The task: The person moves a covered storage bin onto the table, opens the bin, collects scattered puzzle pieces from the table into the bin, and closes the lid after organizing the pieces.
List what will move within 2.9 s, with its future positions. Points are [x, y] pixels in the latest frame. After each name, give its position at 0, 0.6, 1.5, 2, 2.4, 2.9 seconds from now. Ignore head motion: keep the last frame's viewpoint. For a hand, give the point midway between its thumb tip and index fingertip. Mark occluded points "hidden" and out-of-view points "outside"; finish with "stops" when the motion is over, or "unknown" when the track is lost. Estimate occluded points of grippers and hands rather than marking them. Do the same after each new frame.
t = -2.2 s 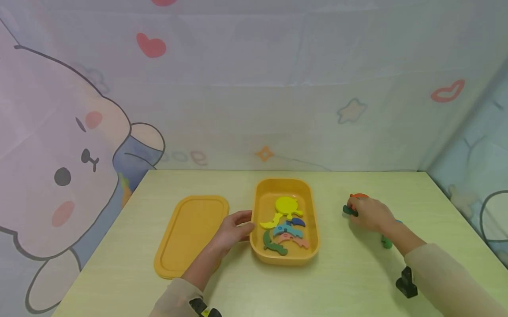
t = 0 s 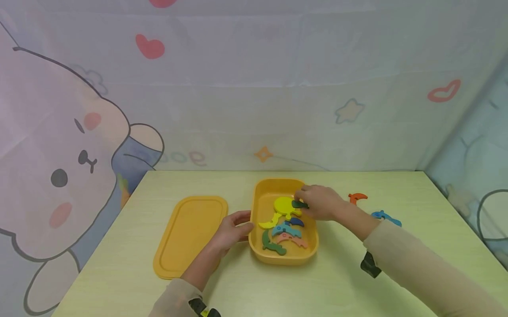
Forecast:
dark green puzzle piece: [300, 204] [289, 215] [282, 230] [289, 248] stops
right hand: [295, 204] [286, 214] [277, 229] [277, 228] [286, 219] [305, 207]

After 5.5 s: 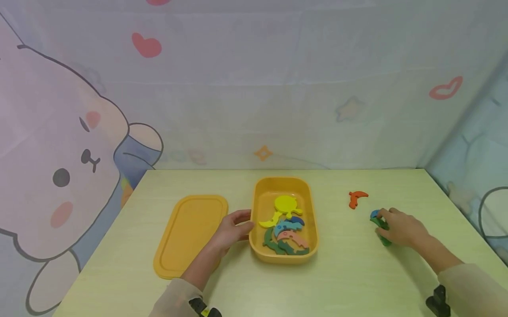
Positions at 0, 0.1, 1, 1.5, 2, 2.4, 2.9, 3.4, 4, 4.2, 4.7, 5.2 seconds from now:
light green puzzle piece: [382, 225] [382, 225] [378, 227] [376, 226] [373, 222] [371, 214] [363, 202] [349, 195] [327, 193] [319, 192] [301, 191] [288, 195]
right hand: [368, 222] [368, 221] [365, 222] [363, 223] [363, 219] [361, 211] [354, 200] [341, 195] [321, 192] [313, 191] [296, 191] [284, 194]

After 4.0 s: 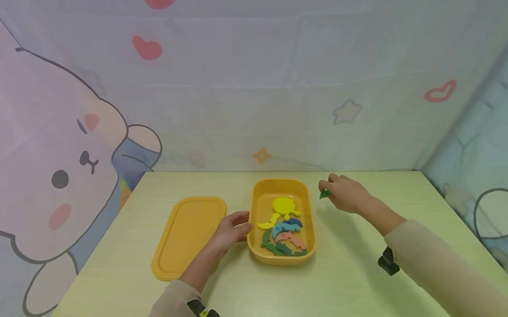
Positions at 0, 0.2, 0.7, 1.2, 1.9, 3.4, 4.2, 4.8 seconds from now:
light green puzzle piece: [325, 194] [317, 194] [299, 192] [286, 196] [274, 203] [276, 218] stops
right hand: [319, 193] [310, 192] [294, 192] [282, 196] [270, 201] [282, 191] [312, 183] [330, 189]

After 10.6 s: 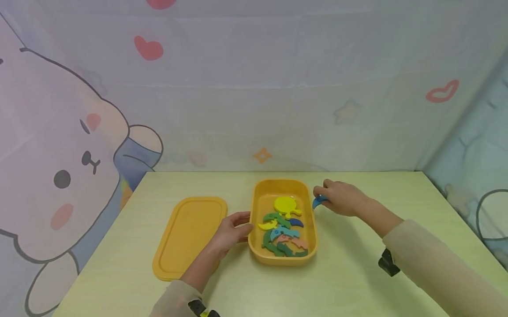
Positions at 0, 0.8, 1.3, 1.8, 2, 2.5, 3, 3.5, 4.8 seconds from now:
blue puzzle piece: [320, 201] [302, 210] [291, 224] [287, 230] [287, 232] [296, 243] stops
right hand: [314, 199] [297, 209] [287, 220] [284, 225] [283, 226] [283, 222] [298, 206] [316, 195] [341, 199]

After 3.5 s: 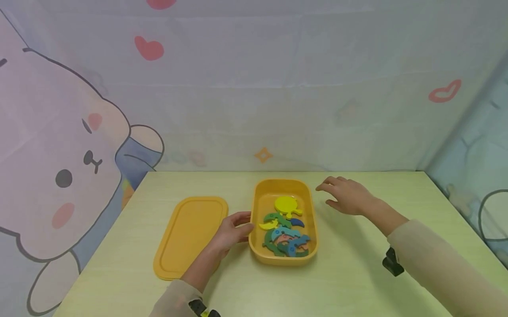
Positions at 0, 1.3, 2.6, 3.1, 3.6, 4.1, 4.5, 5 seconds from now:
orange-red puzzle piece: [356, 199] [356, 199] [353, 209] [353, 210] [351, 210] [350, 210] [351, 210] [349, 204]
right hand: [316, 195] [341, 199] [345, 208] [348, 208] [347, 208] [346, 207] [347, 208] [345, 202]

